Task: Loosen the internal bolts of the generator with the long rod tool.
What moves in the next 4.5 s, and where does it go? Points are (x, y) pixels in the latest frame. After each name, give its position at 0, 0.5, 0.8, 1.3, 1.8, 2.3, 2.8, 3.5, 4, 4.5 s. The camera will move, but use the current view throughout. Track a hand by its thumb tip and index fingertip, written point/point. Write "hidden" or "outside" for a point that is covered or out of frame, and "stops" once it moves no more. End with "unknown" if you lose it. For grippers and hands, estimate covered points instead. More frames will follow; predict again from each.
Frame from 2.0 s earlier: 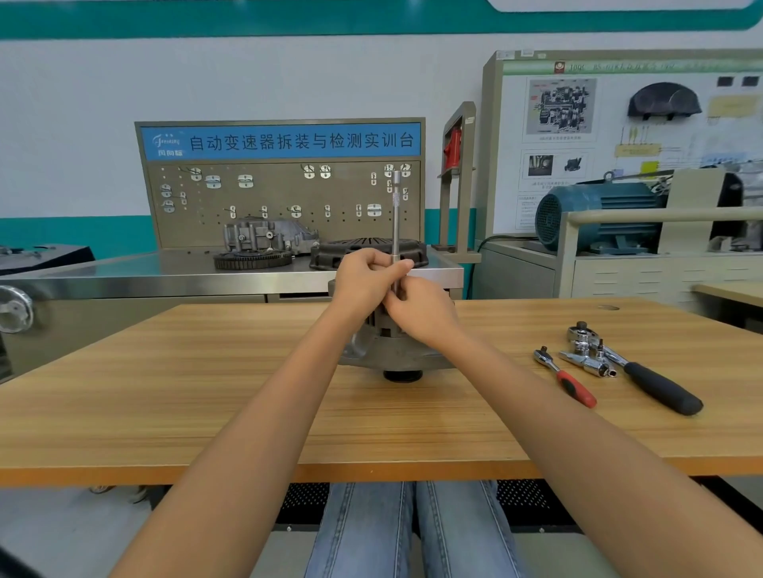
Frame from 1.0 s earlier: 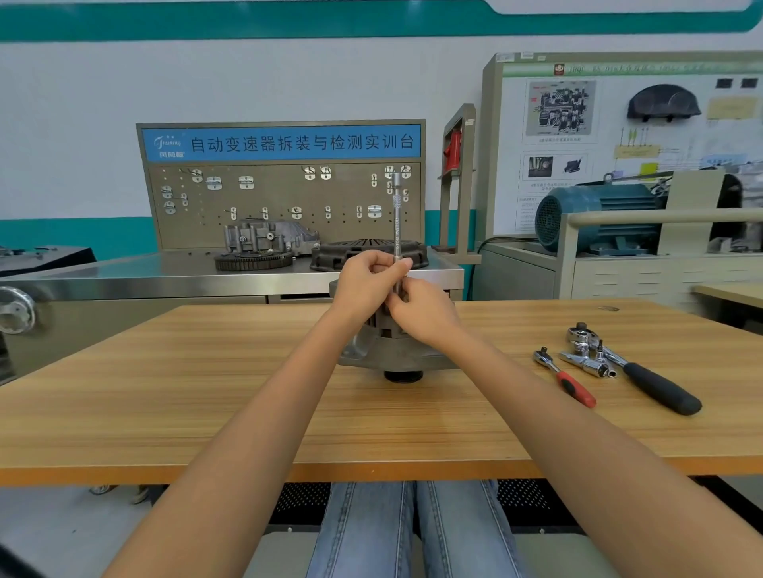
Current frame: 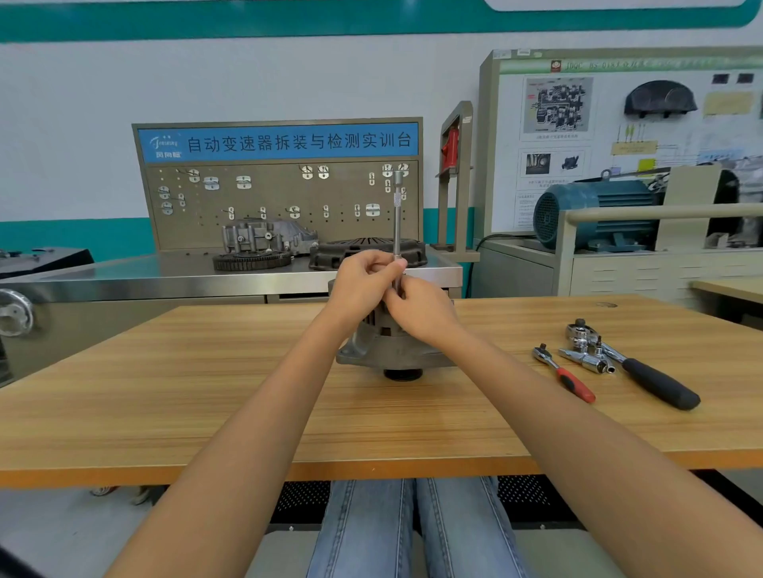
long chrome extension rod: (397, 228) (398, 228) (391, 228) (345, 254) (381, 224) (392, 226) (396, 227) (388, 228) (397, 226) (396, 227)
left hand: (402, 259)/(404, 261) (399, 255)/(403, 259) (404, 257)/(393, 261) (398, 255)/(405, 262) (400, 259)/(396, 268) (417, 257)/(409, 277) (409, 262)/(391, 264) (407, 259)/(388, 260) (398, 253)/(403, 258) (396, 249)/(407, 250)
right hand: (383, 283)/(391, 305) (383, 284)/(391, 304) (380, 282)/(391, 305) (383, 287)/(385, 299) (381, 288)/(387, 285) (386, 283)/(388, 301) (380, 281)/(391, 291) (381, 281)/(390, 298) stops

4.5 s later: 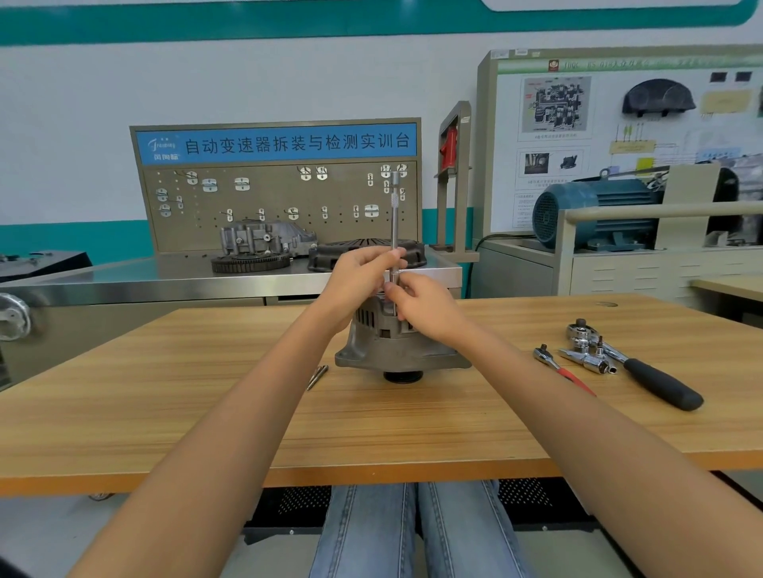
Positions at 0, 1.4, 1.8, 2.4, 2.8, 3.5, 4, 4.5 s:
left hand: (395, 250)/(405, 251) (406, 255)/(392, 259) (398, 253)/(408, 254) (394, 255)/(400, 255) (408, 252)/(398, 260) (399, 248)/(395, 259) (403, 252)/(389, 258) (405, 258)/(395, 258)
right hand: (383, 281)/(388, 301) (381, 296)/(394, 309) (380, 286)/(389, 306) (383, 281)/(387, 299) (384, 278)/(394, 277) (384, 280)/(394, 278) (382, 280)/(393, 281) (386, 280)/(392, 288)

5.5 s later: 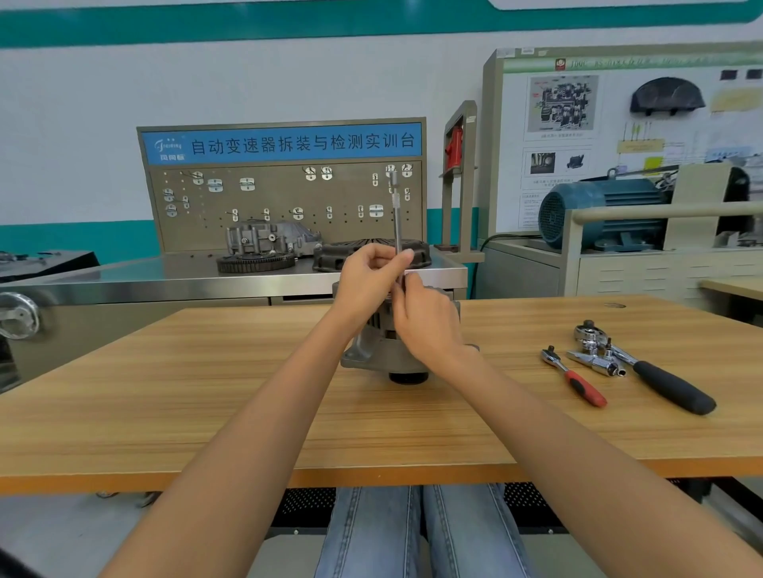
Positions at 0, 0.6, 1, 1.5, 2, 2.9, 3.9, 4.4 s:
long chrome extension rod: (397, 226) (392, 226) (395, 227) (409, 229) (446, 234) (440, 244) (507, 269) (513, 274)
slim deep chrome socket: hidden hidden (399, 288) (401, 286) (414, 282) (408, 292) (456, 291) (460, 287)
left hand: (408, 251)/(402, 256) (411, 253)/(398, 258) (406, 254)/(408, 258) (396, 253)/(397, 251) (407, 291)/(406, 300) (300, 307)/(305, 314) (331, 362)/(314, 362) (333, 306)/(326, 297)
right hand: (393, 280)/(403, 284) (390, 282)/(405, 279) (396, 279)/(398, 288) (394, 264)/(398, 285) (413, 265)/(410, 274) (404, 274)/(404, 282) (464, 282)/(458, 291) (470, 277)/(458, 279)

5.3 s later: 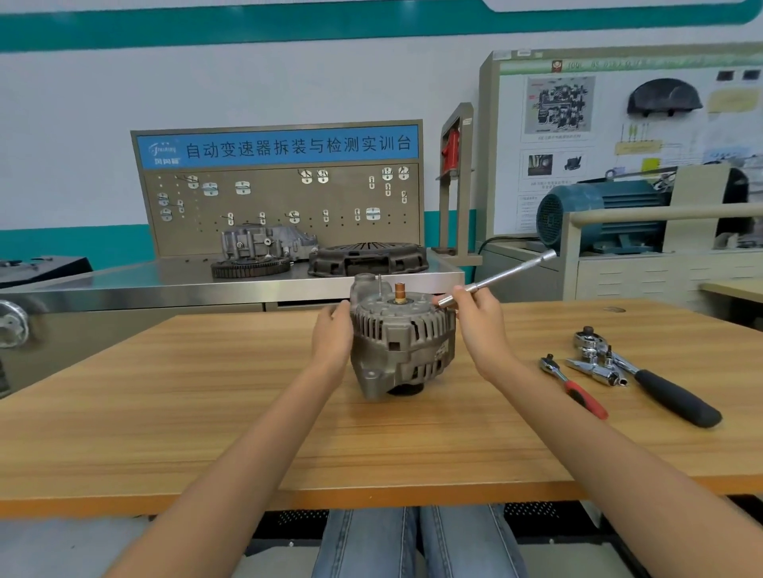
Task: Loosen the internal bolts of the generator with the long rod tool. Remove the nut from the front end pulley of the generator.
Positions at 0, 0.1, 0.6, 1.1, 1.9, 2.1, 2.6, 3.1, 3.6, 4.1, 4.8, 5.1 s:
long chrome extension rod: (505, 274) (489, 271) (469, 274) (397, 263) (413, 287) (417, 293) (428, 308) (517, 389) (550, 395) (560, 396) (558, 390) (558, 390)
slim deep chrome socket: (447, 300) (436, 304) (419, 306) hidden hidden hidden (467, 302) (534, 369) (557, 384) stops
left hand: (344, 300)/(340, 301) (362, 294)/(342, 284) (383, 301)/(371, 283) (396, 257)/(395, 249) (413, 292)/(400, 287) (410, 303)/(391, 295) (435, 279)/(445, 291) (505, 361)/(514, 374) (540, 376)/(537, 379) (564, 385)/(551, 384) (541, 339)/(542, 338) (562, 337)/(565, 330)
right hand: (456, 287)/(446, 294) (441, 290)/(433, 302) (424, 289)/(419, 306) (406, 294)/(402, 307) (402, 288)/(404, 311) (398, 297)/(398, 319) (451, 288)/(437, 291) (521, 352)/(524, 351) (543, 358)/(549, 361) (568, 374)/(577, 374) (598, 335)/(605, 346) (610, 336)/(611, 341)

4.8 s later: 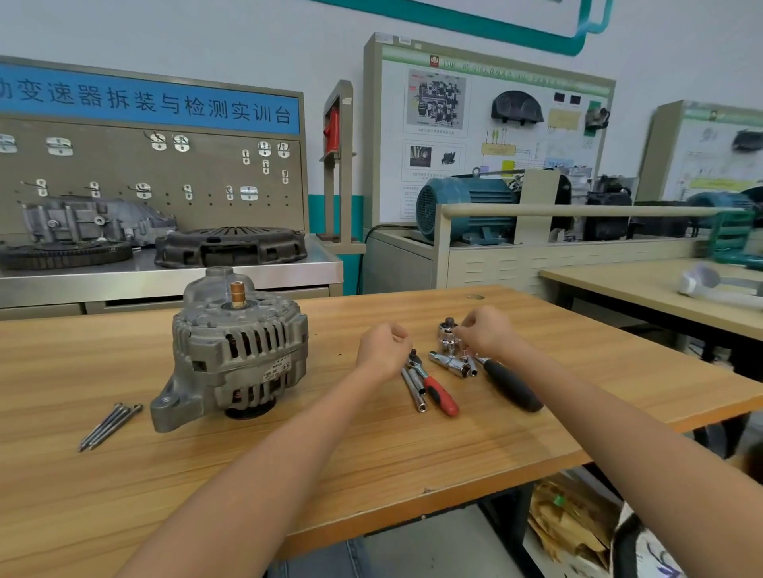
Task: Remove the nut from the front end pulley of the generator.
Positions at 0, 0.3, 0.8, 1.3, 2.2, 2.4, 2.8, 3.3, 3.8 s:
short thick chrome extension bar: (449, 364) (449, 364) (449, 364) (449, 364) (441, 352) (432, 343) (412, 333) (397, 332) (399, 334)
left hand: (405, 335)/(406, 332) (424, 331)/(428, 324) (440, 337)/(445, 328) (435, 333)/(447, 326) (429, 332)/(429, 334) (423, 322)/(416, 340) (406, 309)/(418, 328) (392, 310)/(411, 325) (398, 314)/(415, 329)
right hand: (455, 328)/(461, 337) (465, 327)/(467, 332) (482, 332)/(487, 341) (471, 335)/(474, 343) (437, 351)/(452, 344) (434, 340)/(453, 338) (446, 314)/(449, 318) (461, 334)/(475, 330) (437, 329)/(450, 326)

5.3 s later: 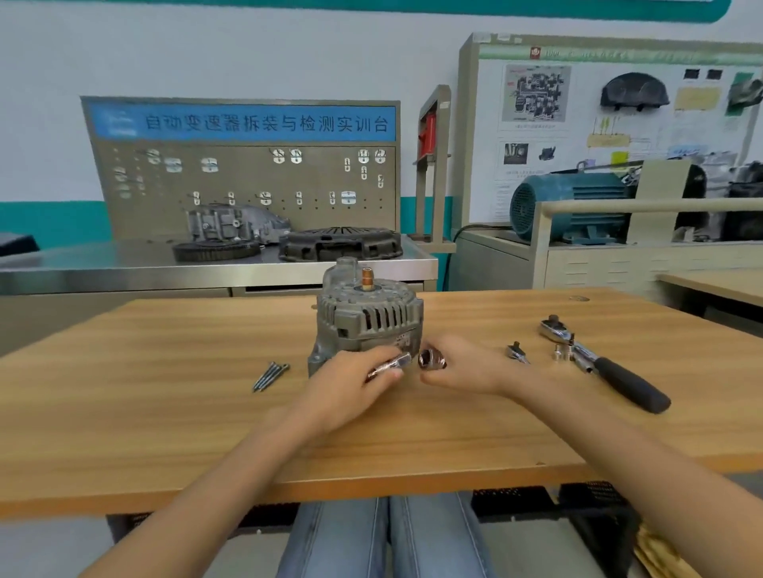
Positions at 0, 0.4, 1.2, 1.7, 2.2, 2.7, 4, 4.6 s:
short thick chrome extension bar: (389, 366) (376, 368) (372, 386) (359, 386) (358, 381) (358, 367) (435, 371) (438, 364)
large chrome socket: (432, 359) (392, 367) (384, 385) (384, 393) (377, 386) (374, 371) (414, 325) (429, 321)
left hand: (399, 366)/(408, 350) (380, 373)/(358, 388) (376, 391)/(356, 391) (364, 361)/(338, 399) (355, 348)/(342, 396) (352, 337)/(341, 378) (332, 296)/(339, 277) (354, 324)/(334, 284)
right hand: (414, 374)/(416, 367) (382, 370)/(396, 368) (371, 388)/(382, 382) (372, 403)/(385, 408) (367, 384)/(378, 382) (359, 372)/(367, 363) (408, 301)/(402, 331) (412, 306)/(402, 325)

